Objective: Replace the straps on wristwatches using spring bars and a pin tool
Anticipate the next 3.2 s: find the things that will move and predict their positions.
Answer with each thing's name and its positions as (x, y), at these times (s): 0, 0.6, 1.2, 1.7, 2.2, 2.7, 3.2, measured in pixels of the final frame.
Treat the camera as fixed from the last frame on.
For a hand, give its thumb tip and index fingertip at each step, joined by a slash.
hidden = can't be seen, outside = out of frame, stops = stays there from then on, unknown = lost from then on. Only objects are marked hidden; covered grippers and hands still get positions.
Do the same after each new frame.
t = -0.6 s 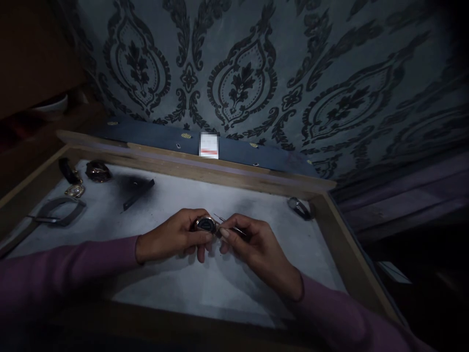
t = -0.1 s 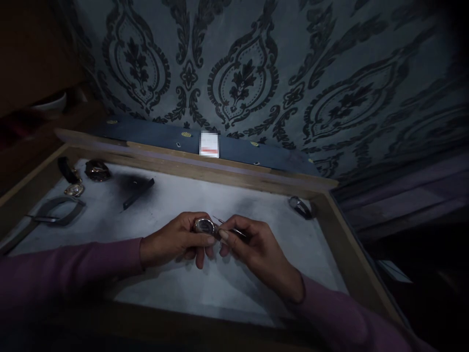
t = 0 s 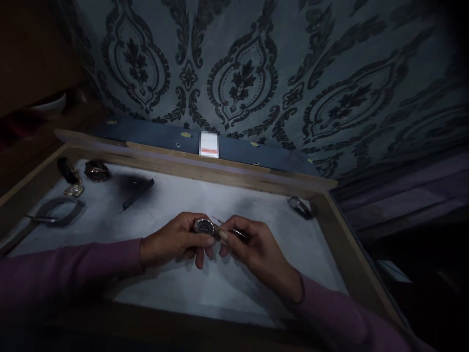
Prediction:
round silver wristwatch case: (204, 227) (204, 225) (203, 223) (198, 222) (194, 220) stops
beige watch strap with dark end: (218, 234) (218, 234) (225, 241) (227, 244) (222, 238) stops
thin metal pin tool: (232, 229) (233, 229) (224, 222) (228, 220) (222, 220) hidden hidden
left hand: (220, 240)/(213, 242) (219, 236)/(213, 244) (218, 237)/(213, 247) (213, 235)/(204, 244) (209, 231)/(201, 239) stops
right hand: (214, 232)/(218, 242) (215, 229)/(217, 238) (218, 223)/(215, 239) (226, 218)/(219, 219) (222, 218)/(225, 237) (218, 227)/(215, 236) (217, 229)/(214, 239)

